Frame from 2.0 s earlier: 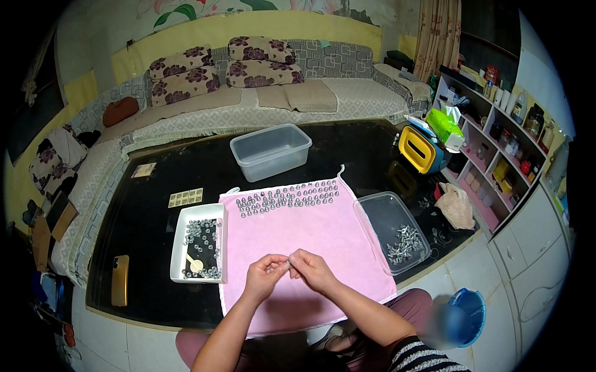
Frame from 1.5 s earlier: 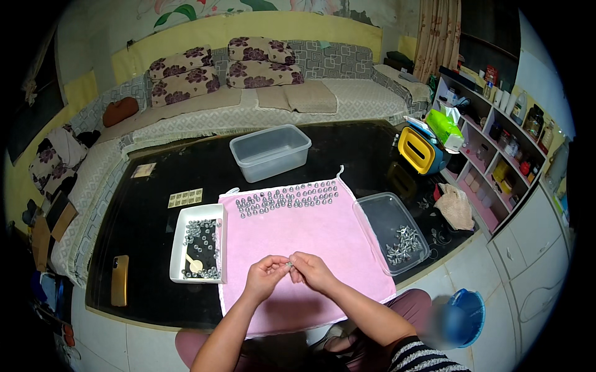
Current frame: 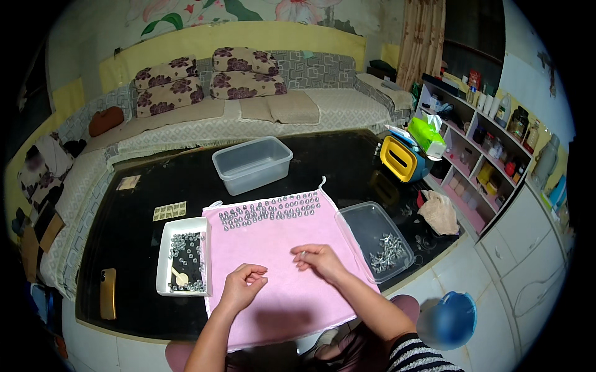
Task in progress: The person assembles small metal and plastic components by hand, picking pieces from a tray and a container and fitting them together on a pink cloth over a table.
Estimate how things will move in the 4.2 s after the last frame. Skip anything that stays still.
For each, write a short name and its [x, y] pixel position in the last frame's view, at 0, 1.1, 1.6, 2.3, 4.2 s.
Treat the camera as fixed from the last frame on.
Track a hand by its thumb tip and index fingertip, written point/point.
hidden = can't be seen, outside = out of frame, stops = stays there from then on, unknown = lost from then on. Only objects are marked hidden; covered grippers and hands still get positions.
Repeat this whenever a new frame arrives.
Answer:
small silver bolt with nut: [303, 256] [319, 211] stops
small silver bolt: hidden hidden [381, 244] [362, 241] [270, 273]
left hand: [266, 280]/[264, 271] [257, 281]/[253, 271] [255, 282]/[254, 274] [212, 263]/[208, 256] unknown
right hand: [301, 255]/[294, 251] [323, 216]/[324, 213] [385, 246]/[384, 239] [365, 241]/[366, 239] [270, 275]/[273, 273]

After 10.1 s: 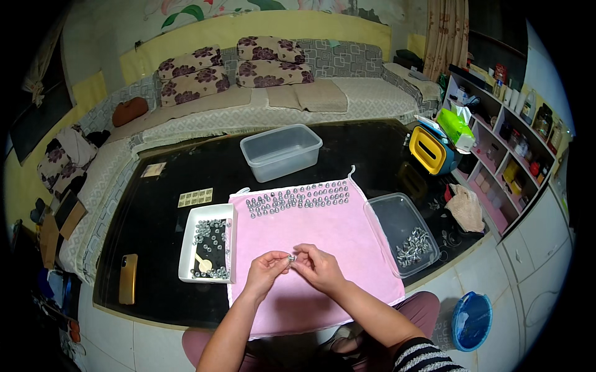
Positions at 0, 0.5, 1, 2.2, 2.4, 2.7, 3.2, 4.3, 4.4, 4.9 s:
small silver bolt: [292, 259] [293, 259] [293, 259] [293, 259] [293, 259] [292, 259] [293, 260] [293, 260] [293, 260] [352, 202]
small silver nut: [292, 259] [292, 259] [292, 259] [292, 259] [292, 259] [292, 259] [293, 260] [292, 260] [292, 260] [352, 202]
right hand: [296, 262]/[298, 255] [296, 261]/[298, 255] [297, 262]/[298, 256] [296, 262]/[299, 257] [297, 263]/[299, 258] [296, 262]/[298, 258] [296, 264]/[300, 261] [297, 261]/[295, 256] [297, 262]/[295, 258] [353, 204]/[353, 203]

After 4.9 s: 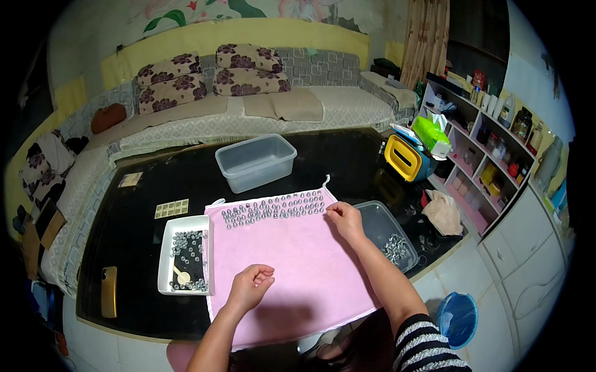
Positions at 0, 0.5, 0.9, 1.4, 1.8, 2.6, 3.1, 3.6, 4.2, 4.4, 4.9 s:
small silver bolt: hidden hidden hidden [380, 239] [379, 238] [330, 251] [268, 266] stops
left hand: [272, 279]/[270, 272] [270, 279]/[269, 273] [265, 277]/[265, 272] [227, 261]/[226, 257] [176, 268]/[173, 263] [203, 262]/[200, 260] [259, 268]/[261, 263] stops
right hand: [328, 213]/[328, 212] [327, 209]/[329, 206] [374, 229]/[376, 223] [384, 238]/[385, 233] [382, 242]/[383, 237] [318, 259]/[321, 257] [274, 265]/[272, 264] [272, 265]/[269, 266] [270, 265]/[266, 263] [269, 265]/[267, 265] [269, 264]/[270, 273]

